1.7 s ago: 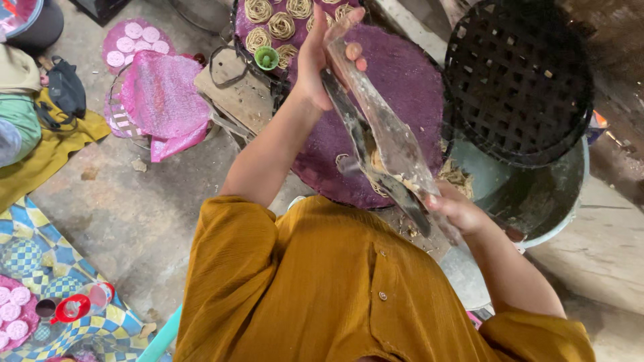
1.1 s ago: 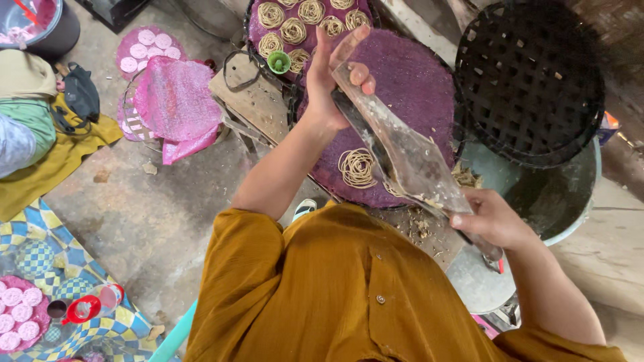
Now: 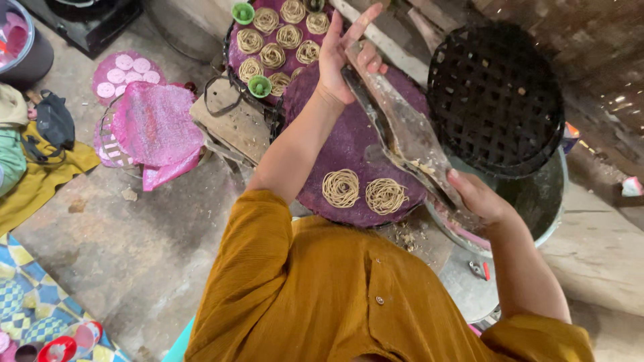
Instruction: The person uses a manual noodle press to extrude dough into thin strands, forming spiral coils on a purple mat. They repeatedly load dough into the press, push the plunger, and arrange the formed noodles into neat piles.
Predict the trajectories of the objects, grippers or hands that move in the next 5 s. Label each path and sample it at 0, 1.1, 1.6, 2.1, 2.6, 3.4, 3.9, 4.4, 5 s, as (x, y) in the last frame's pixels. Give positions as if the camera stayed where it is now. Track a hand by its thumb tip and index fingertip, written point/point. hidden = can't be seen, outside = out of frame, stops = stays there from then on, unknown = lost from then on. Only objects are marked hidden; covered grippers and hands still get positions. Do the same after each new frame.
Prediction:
wooden press handle with metal barrel: (390, 151) (368, 149) (386, 152) (469, 158) (504, 219) (489, 148) (462, 143) (443, 135) (443, 139)
wooden press handle with white plunger: (413, 139) (391, 144) (412, 155) (495, 158) (573, 255) (565, 213) (530, 201) (509, 188) (503, 188)
brown-handled dough spatula: hidden hidden hidden hidden hidden hidden (502, 235) (486, 224) (479, 231)
left hand: (331, 14)/(378, 4) (304, 17)/(353, 16) (343, 29)/(393, 29) (447, 173)/(449, 163) (474, 220)/(478, 210) (515, 188)/(539, 161) (491, 156)/(507, 138) (467, 133)/(477, 123) (464, 168)/(480, 136)
right hand: (450, 171)/(432, 193) (429, 184)/(421, 181) (444, 198)/(434, 191) (507, 183)/(494, 172) (562, 242)/(593, 235) (486, 218)/(507, 205) (510, 247)/(506, 244) (501, 232)/(497, 228) (492, 238)/(490, 237)

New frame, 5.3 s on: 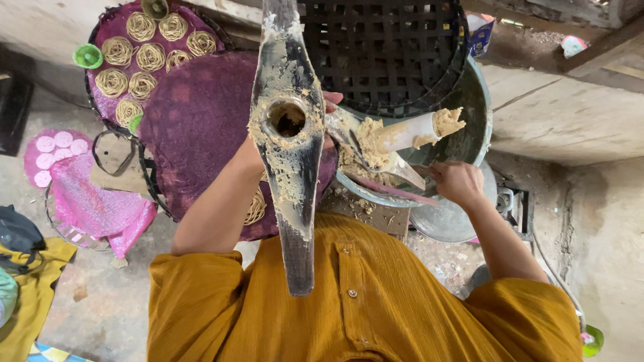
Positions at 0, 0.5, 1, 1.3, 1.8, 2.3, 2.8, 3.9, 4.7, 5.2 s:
wooden press handle with metal barrel: (287, 120) (283, 134) (295, 138) (354, 142) (359, 126) (368, 125) (346, 105) (350, 107) (372, 109) (371, 107)
wooden press handle with white plunger: (370, 145) (356, 170) (331, 186) (376, 182) (380, 166) (354, 173) (360, 157) (364, 153) (389, 153) (391, 159)
brown-handled dough spatula: (421, 171) (411, 181) (462, 166) (476, 153) (429, 175) (477, 143) (498, 152) (457, 150) (431, 134) (428, 139)
left hand: (325, 143)/(328, 106) (309, 158)/(319, 120) (311, 163)/(307, 137) (350, 154)/(352, 122) (354, 129)/(350, 107) (363, 129)/(361, 108) (346, 117)/(342, 97) (349, 118)/(342, 96) (365, 115)/(359, 94) (366, 116)/(361, 101)
right hand: (431, 172)/(433, 172) (424, 182)/(423, 175) (493, 185)/(491, 168) (520, 165)/(523, 136) (448, 165)/(425, 149) (497, 146)/(509, 116) (508, 141)/(507, 127) (467, 143)/(454, 134) (439, 147)/(452, 136) (431, 143)/(444, 134)

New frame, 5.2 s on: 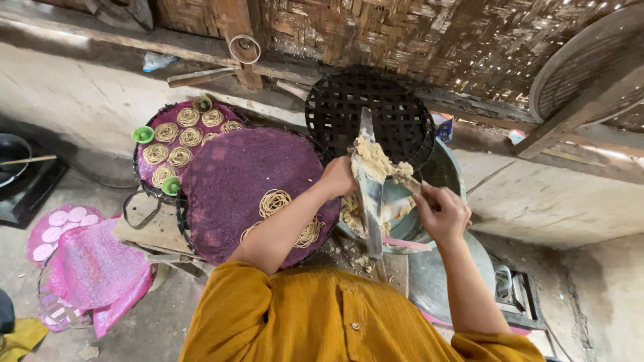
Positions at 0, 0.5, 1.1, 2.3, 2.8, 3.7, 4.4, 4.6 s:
wooden press handle with metal barrel: (368, 171) (314, 157) (192, 158) (286, 183) (303, 177) (342, 189) (335, 175) (325, 184)
wooden press handle with white plunger: (387, 213) (345, 204) (291, 200) (373, 164) (344, 168) (379, 154) (355, 157) (349, 169)
brown-handled dough spatula: (415, 187) (437, 199) (408, 235) stops
left hand: (364, 177)/(360, 167) (326, 167)/(327, 150) (235, 176)/(226, 154) (295, 195)/(301, 159) (310, 194)/(305, 174) (294, 126)/(307, 58) (249, 90)/(272, 99) (240, 93)/(265, 105)
right hand: (419, 195)/(428, 187) (444, 214)/(448, 204) (334, 178)/(333, 164) (381, 188)/(362, 167) (344, 216)/(355, 162) (443, 195)/(381, 204) (404, 193)/(392, 202) (399, 206)/(389, 203)

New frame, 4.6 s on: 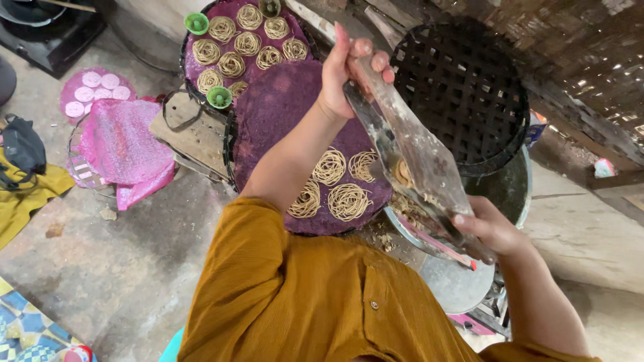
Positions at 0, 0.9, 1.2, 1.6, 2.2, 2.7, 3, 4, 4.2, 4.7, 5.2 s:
wooden press handle with metal barrel: (390, 166) (397, 161) (382, 151) (291, 150) (274, 146) (254, 152) (258, 170) (302, 122) (283, 123) (275, 131) (291, 124)
wooden press handle with white plunger: (425, 161) (426, 161) (418, 140) (320, 132) (301, 133) (283, 142) (288, 164) (326, 112) (310, 115) (300, 124) (315, 125)
left hand: (335, 25)/(361, 53) (355, 31)/(393, 51) (315, 4)/(369, 6) (174, 31)/(227, 5) (134, 41)/(182, 10) (96, 45)/(153, 7) (123, 76)/(178, 45) (186, 4)/outside outside (146, 15)/outside (189, 14)/outside
right hand: (458, 217)/(442, 203) (449, 213)/(439, 198) (460, 198)/(426, 190) (365, 164)/(351, 180) (349, 169)/(352, 170) (339, 182)/(341, 173) (338, 201)/(338, 189) (368, 136)/(368, 151) (361, 143)/(361, 143) (348, 153)/(350, 143) (353, 153)/(359, 142)

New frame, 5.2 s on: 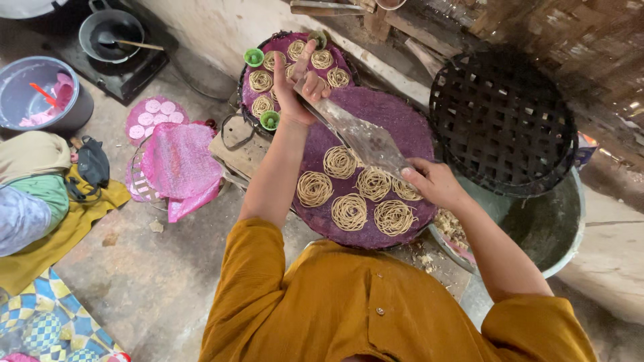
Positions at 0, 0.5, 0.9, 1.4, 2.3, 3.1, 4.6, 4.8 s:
wooden press handle with metal barrel: (347, 143) (391, 133) (482, 158) (492, 222) (440, 155) (403, 138) (408, 158) (424, 167)
wooden press handle with white plunger: (370, 144) (417, 133) (530, 181) (578, 274) (477, 212) (488, 189) (464, 214) (451, 224)
brown-handled dough spatula: (482, 252) (482, 252) (482, 252) (482, 252) (482, 252) (518, 242) (494, 256) (518, 263)
left hand: (270, 49)/(314, 35) (379, 132)/(387, 108) (456, 157)/(466, 143) (450, 217)/(462, 210) (471, 176)/(479, 157) (436, 167)/(449, 142) (430, 185)/(443, 166) (431, 199)/(440, 171)
right hand: (405, 171)/(408, 161) (442, 178)/(425, 178) (525, 157)/(579, 111) (610, 265)/outside (474, 249)/(480, 248) (506, 243)/(508, 244) (487, 259)/(487, 254) (521, 273)/(520, 268)

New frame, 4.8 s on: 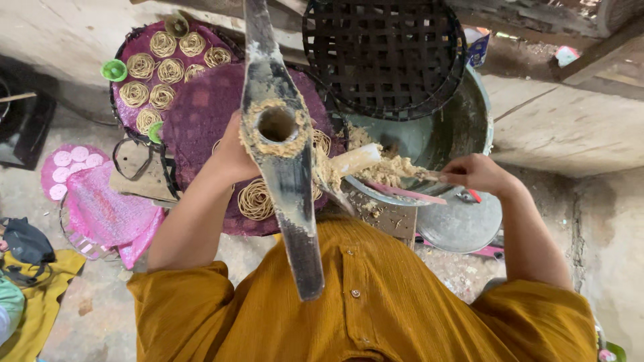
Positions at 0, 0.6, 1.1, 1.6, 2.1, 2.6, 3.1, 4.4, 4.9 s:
wooden press handle with metal barrel: (276, 125) (373, 145) (368, 138) (372, 117) (381, 121) (375, 110) (385, 125) (365, 84) (371, 83)
wooden press handle with white plunger: (327, 171) (388, 180) (386, 181) (366, 171) (367, 174) (365, 167) (370, 173) (373, 155) (371, 157)
brown-handled dough spatula: (431, 175) (482, 156) (515, 136) (466, 181) (489, 153) (528, 112) (437, 143) (450, 157) (444, 154)
left hand: (297, 155)/(294, 123) (368, 159)/(377, 128) (364, 155)/(377, 117) (367, 133)/(365, 104) (381, 130)/(380, 110) (372, 123)/(370, 103) (383, 132)/(380, 116) (371, 99)/(367, 87) (372, 103)/(367, 89)
right hand: (443, 181)/(443, 176) (510, 147)/(503, 117) (502, 116)/(494, 77) (424, 145)/(417, 131) (473, 127)/(470, 116) (516, 108)/(529, 86) (432, 129)/(449, 122) (450, 142)/(461, 134) (444, 143)/(452, 131)

